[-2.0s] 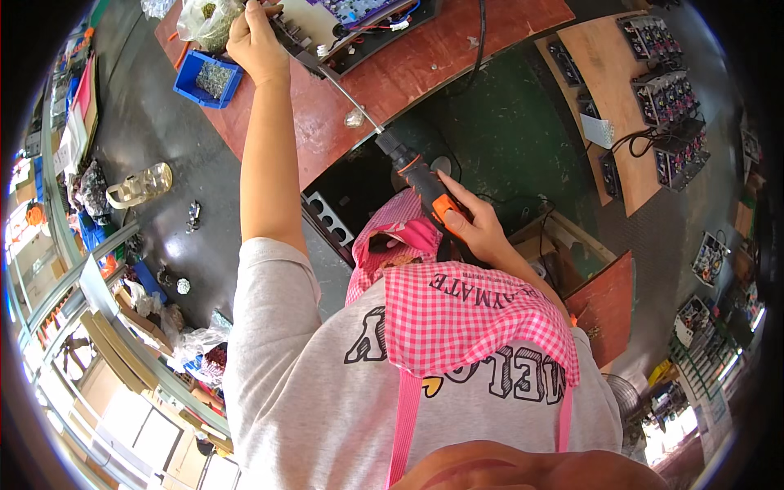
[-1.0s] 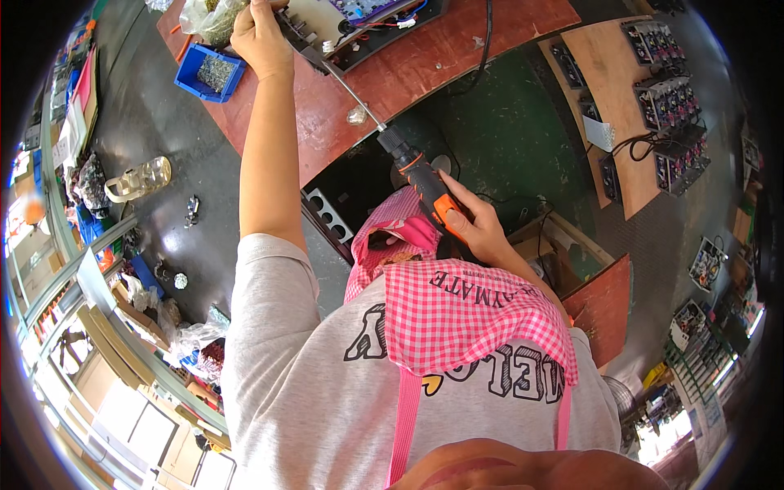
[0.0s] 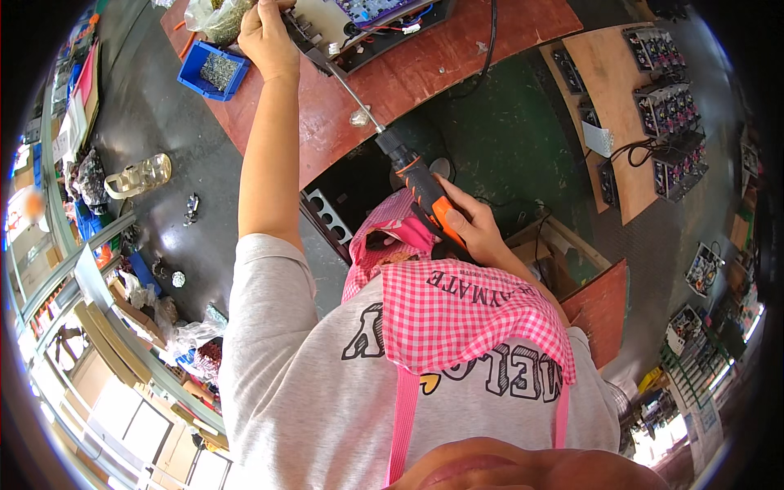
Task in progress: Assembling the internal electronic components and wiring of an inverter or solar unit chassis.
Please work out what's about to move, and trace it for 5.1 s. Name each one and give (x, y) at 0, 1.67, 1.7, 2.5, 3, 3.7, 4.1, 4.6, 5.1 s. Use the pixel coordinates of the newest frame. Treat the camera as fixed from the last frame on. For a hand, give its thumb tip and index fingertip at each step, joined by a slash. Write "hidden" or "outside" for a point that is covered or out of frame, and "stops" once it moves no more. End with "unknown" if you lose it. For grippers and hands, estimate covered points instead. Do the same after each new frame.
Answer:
black and orange electric screwdriver: (418, 180) (555, 147) (555, 144) (540, 55) (570, 30) (562, 22) (556, 31) (526, 31) (515, 17)
open inverter chassis with purple circuit board: (365, 18) (343, 9) (341, 7) (352, 2) outside (330, 0) (314, 24) (309, 15) (309, 15)
left hand: outside/(289, 2) outside outside outside outside (341, 52)/(316, 62) (263, 82)/(261, 61) (423, 7)/(431, 12) (430, 3)/(439, 11)
right hand: (444, 212)/(437, 179) (569, 179)/(560, 157) (570, 175)/(560, 154) (557, 80)/(546, 67) (590, 59)/(577, 41) (589, 54)/(573, 33) (589, 58)/(567, 39) (559, 61)/(544, 33) (543, 46)/(535, 22)

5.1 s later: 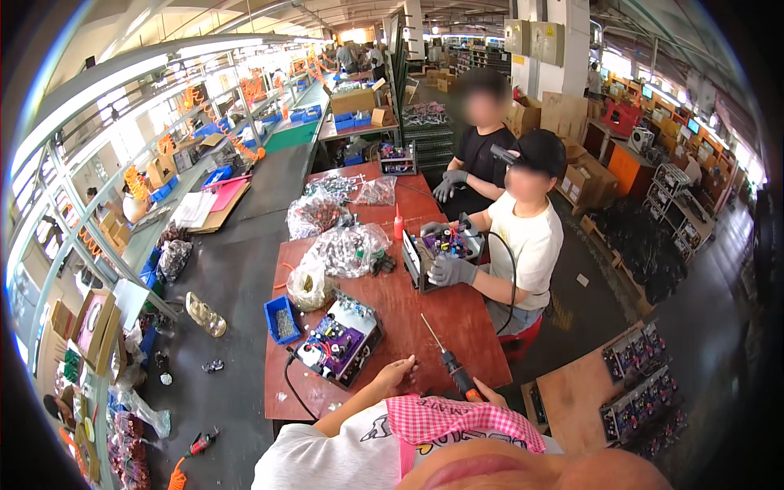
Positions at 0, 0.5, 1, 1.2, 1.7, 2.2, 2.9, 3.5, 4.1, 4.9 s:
black and orange electric screwdriver: (459, 376) (445, 369) (444, 374) (445, 377) (440, 385) (438, 390) (437, 397) (446, 395) (450, 386) (429, 366)
left hand: (412, 356)/(416, 363) (407, 352)/(410, 362) (411, 361)/(416, 361) (411, 359)/(413, 363) (391, 335)/(394, 340) (394, 343)/(400, 342) (368, 339)/(373, 341) (378, 333)/(381, 336) (387, 342)/(376, 324) (345, 331)/(334, 313)
right hand: (468, 398)/(476, 379) (451, 380)/(456, 361) (452, 395)/(461, 377) (452, 398)/(462, 381) (452, 405)/(458, 382) (451, 410)/(454, 388) (451, 417)/(452, 393) (466, 416)/(467, 391) (466, 408)/(467, 387) (446, 384)/(447, 364)

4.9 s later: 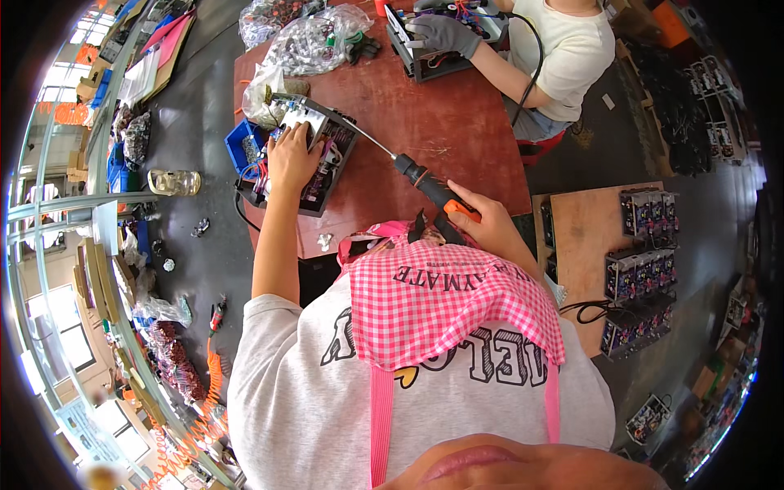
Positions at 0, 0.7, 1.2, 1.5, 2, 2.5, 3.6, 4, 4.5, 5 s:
black and orange electric screwdriver: (429, 185) (442, 184) (441, 194) (441, 197) (438, 191) (434, 183) (433, 180) (438, 175) stops
left hand: (320, 143)/(304, 124) (340, 143)/(311, 123) (346, 151)/(327, 116) (343, 148)/(329, 105) (338, 148)/(317, 102) (336, 145)/(314, 100) (335, 146)/(315, 100) (336, 146)/(318, 101) (336, 144)/(320, 101) (338, 149)/(326, 103)
right hand: (451, 215)/(453, 182) (458, 215)/(462, 183) (458, 225)/(462, 193) (456, 227)/(460, 195) (453, 220)/(456, 188) (451, 214)/(453, 180) (451, 211)/(453, 176) (454, 209)/(456, 172) stops

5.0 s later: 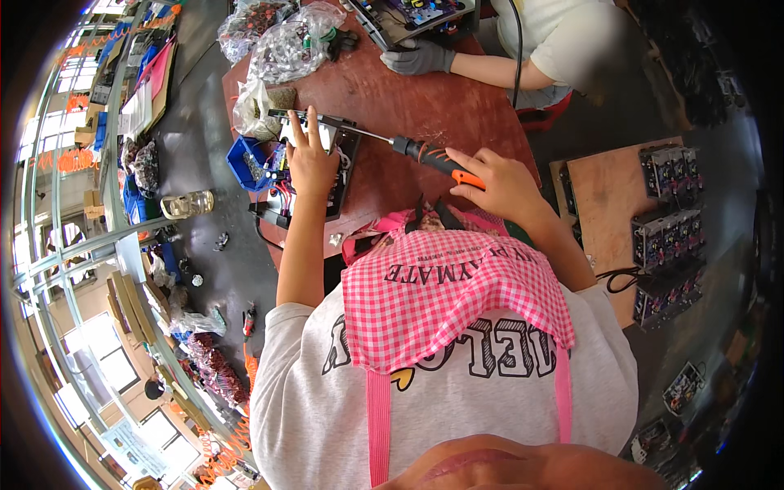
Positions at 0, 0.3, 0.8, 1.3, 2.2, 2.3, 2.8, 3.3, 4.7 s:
black and orange electric screwdriver: (432, 157) (453, 181) (463, 169) (455, 160) (456, 162) (456, 161) (447, 158) (461, 153) (459, 145)
open inverter chassis with purple circuit board: (312, 168) (312, 166) (313, 162) (318, 160) (326, 114) stops
left hand: (333, 149)/(309, 107) (342, 149)/(319, 108) (235, 191)/(225, 186) (304, 214)/(333, 204) (381, 154)/(402, 151) (374, 170)/(398, 169) (428, 193)/(442, 207) (294, 154)/(327, 139) (287, 60)/(277, 60)
right hand: (458, 191)/(452, 153) (476, 213)/(477, 177) (477, 196)/(486, 169) (462, 188)/(480, 161) (459, 191)/(483, 164) (459, 189)/(482, 163) (460, 188)/(473, 160) (473, 151)/(476, 134) unknown

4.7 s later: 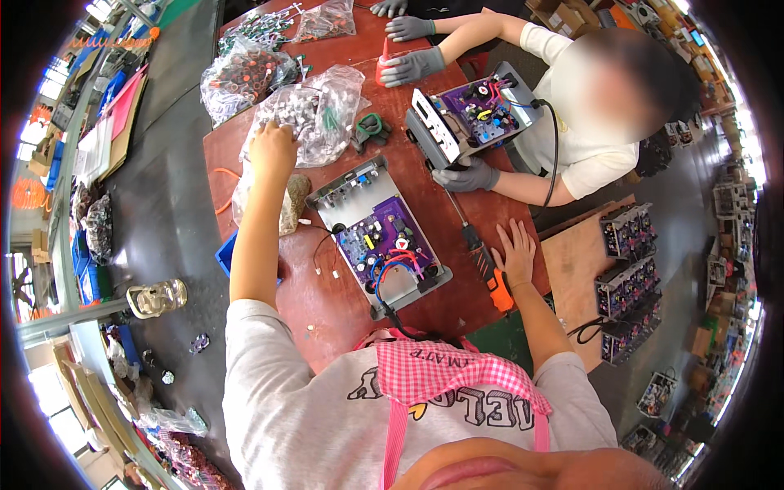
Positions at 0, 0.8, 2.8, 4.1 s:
short cable with white connectors: hidden (326, 159) (343, 221) (356, 242)
left hand: (297, 141)/(285, 138) (309, 146)/(318, 145) (355, 212)/(352, 213) (355, 224)/(370, 221)

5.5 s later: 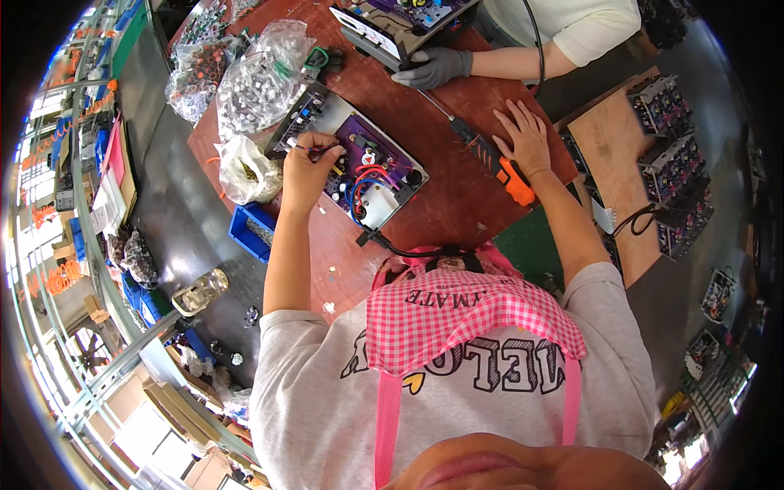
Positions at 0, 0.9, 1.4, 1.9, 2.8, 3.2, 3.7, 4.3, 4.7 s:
short cable with white connectors: (314, 151) (323, 146) (330, 153) (322, 157) stops

